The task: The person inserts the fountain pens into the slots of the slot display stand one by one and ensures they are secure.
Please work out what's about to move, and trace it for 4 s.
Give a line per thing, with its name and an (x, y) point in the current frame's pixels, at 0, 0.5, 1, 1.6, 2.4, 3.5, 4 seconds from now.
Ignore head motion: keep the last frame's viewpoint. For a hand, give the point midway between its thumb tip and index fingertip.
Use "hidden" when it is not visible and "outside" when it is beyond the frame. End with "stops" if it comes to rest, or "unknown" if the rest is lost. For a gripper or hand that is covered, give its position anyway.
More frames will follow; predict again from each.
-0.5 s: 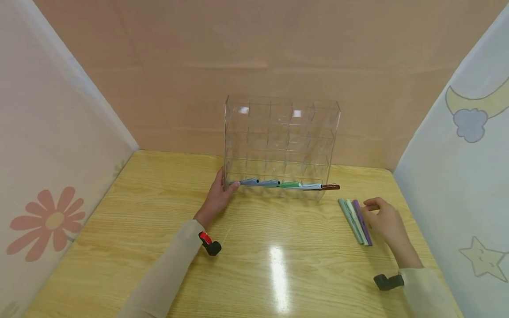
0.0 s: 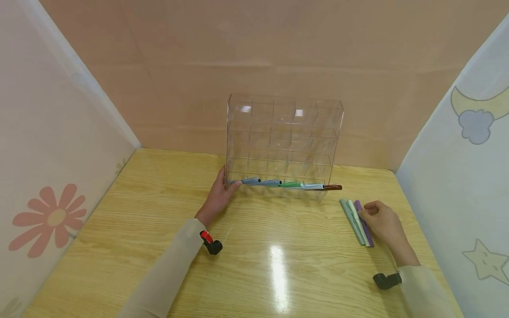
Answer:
purple fountain pen: (364, 223) (367, 224) (372, 224) (377, 218) (386, 207) (385, 172) (359, 159)
right hand: (371, 211) (370, 210) (374, 210) (386, 209) (399, 203) (400, 172) (375, 159)

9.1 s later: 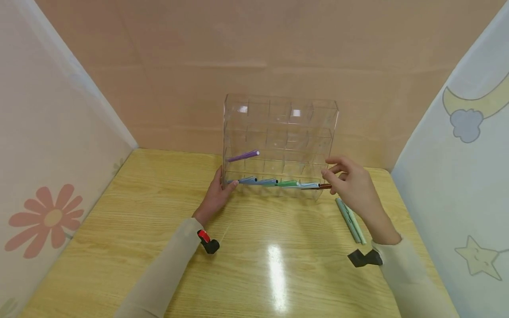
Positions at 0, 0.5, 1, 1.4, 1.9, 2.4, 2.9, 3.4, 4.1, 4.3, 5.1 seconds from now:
pale mint fountain pen: (354, 220) (354, 220) (354, 220) (354, 220) (354, 220) (356, 221) (358, 222) (363, 220) (366, 218) (367, 217) (371, 217)
right hand: (328, 167) (352, 180) (358, 189) (356, 200) (356, 207) (356, 208) (359, 208) (361, 209) (365, 203) (364, 202) (368, 199)

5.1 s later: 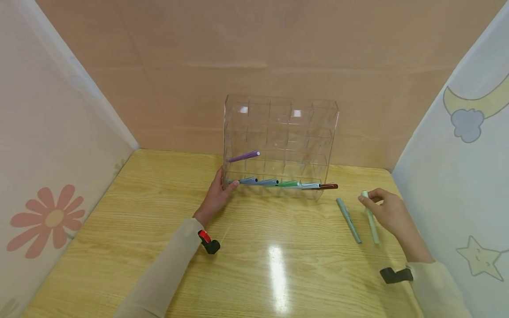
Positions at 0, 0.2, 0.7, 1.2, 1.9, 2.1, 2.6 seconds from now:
pale mint fountain pen: (371, 217) (369, 217) (367, 215) (365, 209) (356, 191) (347, 187) (331, 167)
right hand: (368, 200) (369, 199) (371, 197) (375, 191) (371, 179) (364, 175) (345, 159)

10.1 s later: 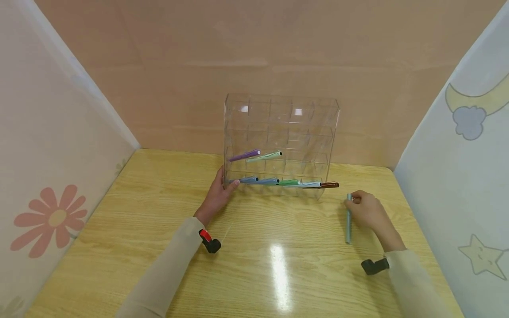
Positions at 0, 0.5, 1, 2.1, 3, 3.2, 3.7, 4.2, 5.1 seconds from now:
gray-green fountain pen: (348, 218) (355, 217) (358, 210) (381, 185) (375, 157) (365, 156) (334, 153) (316, 153) (300, 152)
right hand: (355, 199) (360, 201) (366, 199) (401, 184) (396, 158) (385, 155) (354, 149) (336, 147) (314, 149)

